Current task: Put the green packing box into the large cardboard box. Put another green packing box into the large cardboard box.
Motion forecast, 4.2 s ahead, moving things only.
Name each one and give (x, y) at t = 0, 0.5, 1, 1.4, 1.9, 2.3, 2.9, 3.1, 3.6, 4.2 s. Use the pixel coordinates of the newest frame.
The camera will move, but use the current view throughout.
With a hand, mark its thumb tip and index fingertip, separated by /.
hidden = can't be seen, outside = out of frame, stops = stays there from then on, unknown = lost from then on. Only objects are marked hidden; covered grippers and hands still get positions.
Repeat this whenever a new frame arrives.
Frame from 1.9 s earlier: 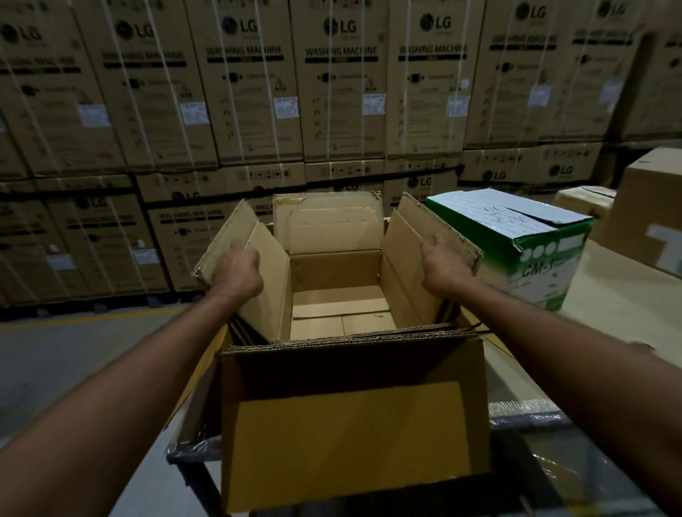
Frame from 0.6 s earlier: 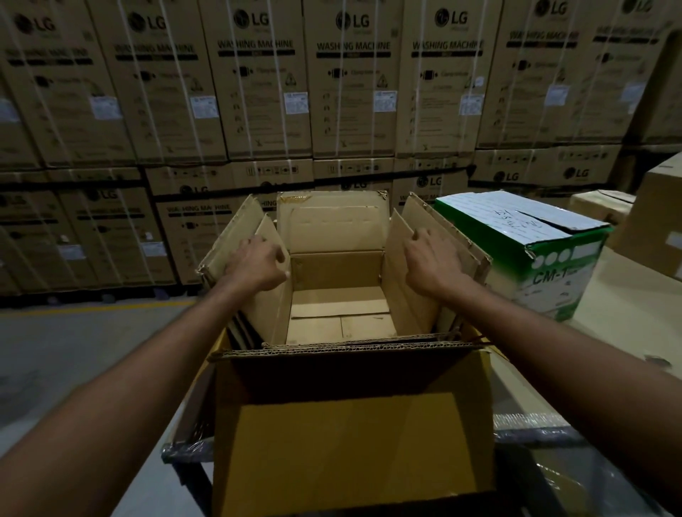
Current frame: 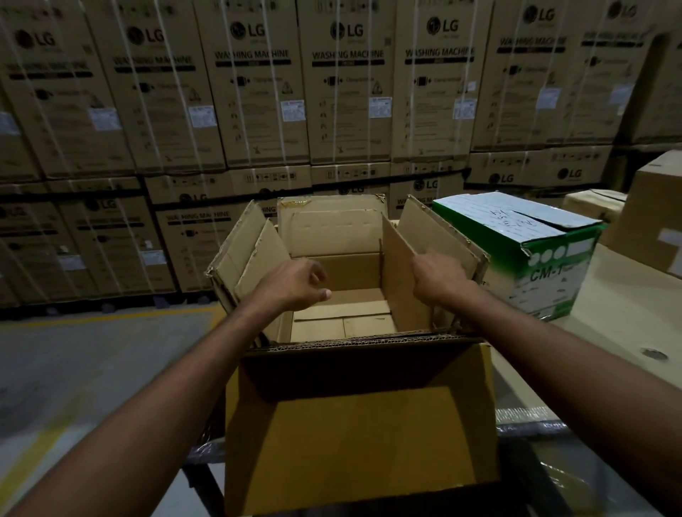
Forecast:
large open cardboard box: (339, 286) (339, 285) (329, 286) (337, 286) (334, 286) (336, 284) (475, 249) stops
left hand: (331, 291)/(325, 275) (258, 267)/(256, 261) (254, 272)/(249, 265) (259, 269)/(256, 262) (261, 289)/(245, 279) (281, 293)/(267, 278) (352, 264)/(340, 228) (385, 290)/(369, 248) (572, 343)/(554, 303) outside
right hand: (420, 277)/(419, 275) (425, 270)/(428, 249) (425, 268)/(431, 268) (435, 277)/(441, 263) (416, 303)/(422, 276) (388, 290)/(394, 276) (391, 275)/(399, 255) (416, 294)/(426, 275) (619, 361)/(616, 334) outside

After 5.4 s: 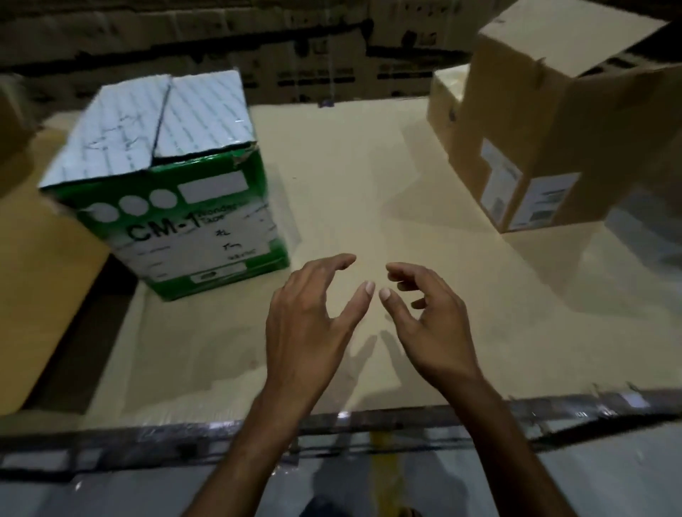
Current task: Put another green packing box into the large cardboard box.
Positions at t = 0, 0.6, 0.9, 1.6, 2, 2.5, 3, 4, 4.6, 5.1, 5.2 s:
green and white CM-1 tape box: (170, 190) (192, 185) (198, 193) (217, 219) (223, 227) (177, 131) hidden outside outside outside outside
left hand: (370, 284)/(354, 258) (104, 163)/(100, 144) (109, 160)/(80, 149) (102, 206)/(73, 166) (72, 193)/(70, 191) outside unknown
right hand: (386, 290)/(387, 268) (199, 144)/(214, 123) (187, 149)/(220, 127) (176, 206)/(232, 152) (207, 179)/(253, 168) (149, 126)/(191, 55) unknown

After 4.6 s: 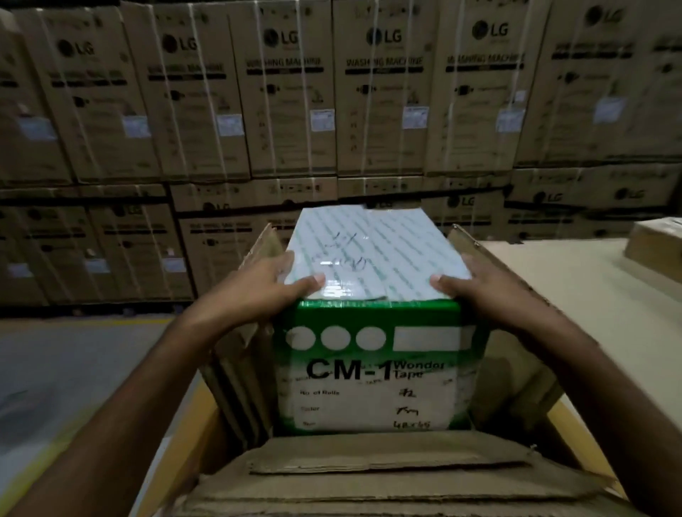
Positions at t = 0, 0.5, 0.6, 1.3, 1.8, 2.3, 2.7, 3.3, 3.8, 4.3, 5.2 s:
green and white CM-1 tape box: (378, 320) (376, 339) (370, 338) (366, 341) (375, 338) (363, 325) (366, 332) (385, 340) (370, 341) (363, 332) (361, 331)
left hand: (328, 269)/(318, 253) (326, 323)/(294, 317) (316, 303)/(292, 307) (193, 266)/(199, 255) (354, 292)/(359, 286) (495, 322)/(515, 298) (379, 312)/(359, 321) (360, 223)/(336, 256) (357, 321)/(340, 326) (337, 306)/(343, 285) (320, 230)/(321, 219)
right hand: (430, 274)/(438, 258) (417, 317)/(429, 311) (398, 306)/(407, 313) (253, 310)/(231, 288) (386, 293)/(371, 275) (516, 285)/(521, 278) (408, 295)/(418, 304) (414, 229)/(427, 251) (393, 301)/(382, 308) (380, 295)/(373, 271) (405, 238)/(394, 226)

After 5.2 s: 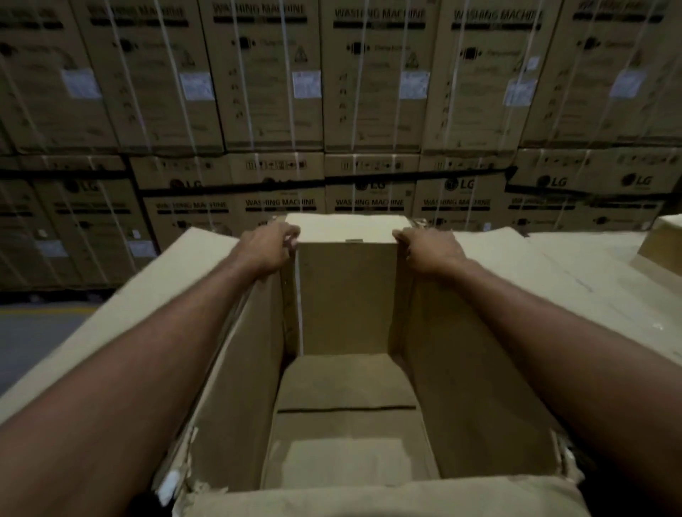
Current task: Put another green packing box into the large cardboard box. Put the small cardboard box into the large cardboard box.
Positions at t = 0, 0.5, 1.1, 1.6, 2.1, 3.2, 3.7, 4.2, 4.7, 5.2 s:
green and white CM-1 tape box: (350, 368) (345, 360) (332, 305) stops
left hand: (296, 239)/(298, 222) (267, 313)/(271, 270) outside/(432, 474) unknown
right hand: (410, 251)/(395, 233) (442, 314)/(429, 277) outside/(647, 503) unknown

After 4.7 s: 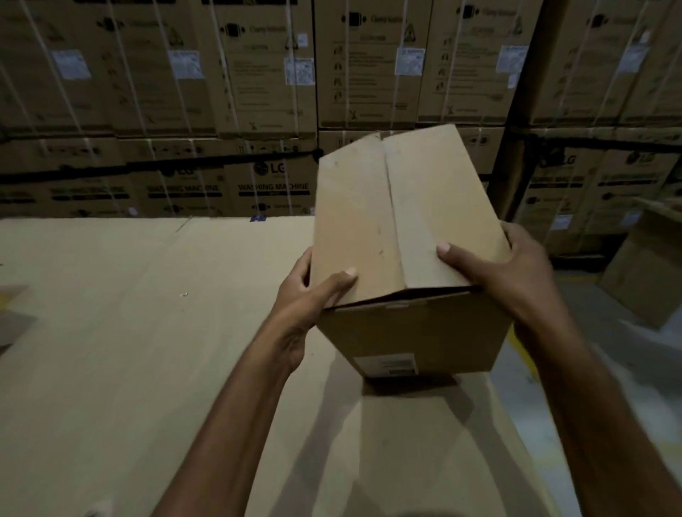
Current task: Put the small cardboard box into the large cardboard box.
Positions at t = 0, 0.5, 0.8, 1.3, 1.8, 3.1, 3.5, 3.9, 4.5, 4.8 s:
brown cardboard box with white labels: (410, 261) (194, 374) outside outside outside hidden outside outside outside outside
left hand: (348, 270)/(325, 246) outside outside outside outside unknown
right hand: (435, 252)/(479, 226) (118, 425)/(247, 304) outside outside outside unknown

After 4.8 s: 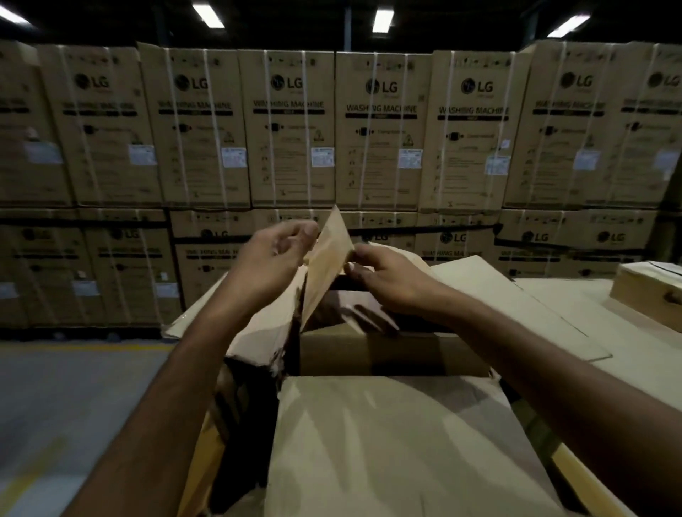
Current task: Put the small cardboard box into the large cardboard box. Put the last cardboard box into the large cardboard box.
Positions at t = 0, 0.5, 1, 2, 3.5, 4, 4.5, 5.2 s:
brown cardboard box with white labels: (378, 314) (363, 308) (368, 302) (406, 307) (366, 340) (369, 329) (389, 326) (389, 326)
left hand: (312, 222)/(318, 221) (237, 319)/(248, 317) (467, 321)/(475, 314) (370, 254)/(365, 270) (334, 254)/(343, 246) (326, 287)/(325, 267) (361, 295)/(361, 272) outside
right hand: (341, 265)/(328, 248) (269, 311)/(266, 309) (469, 282)/(463, 269) (462, 265)/(468, 279) (390, 266)/(385, 249) (428, 303)/(436, 266) (456, 315)/(454, 296) outside

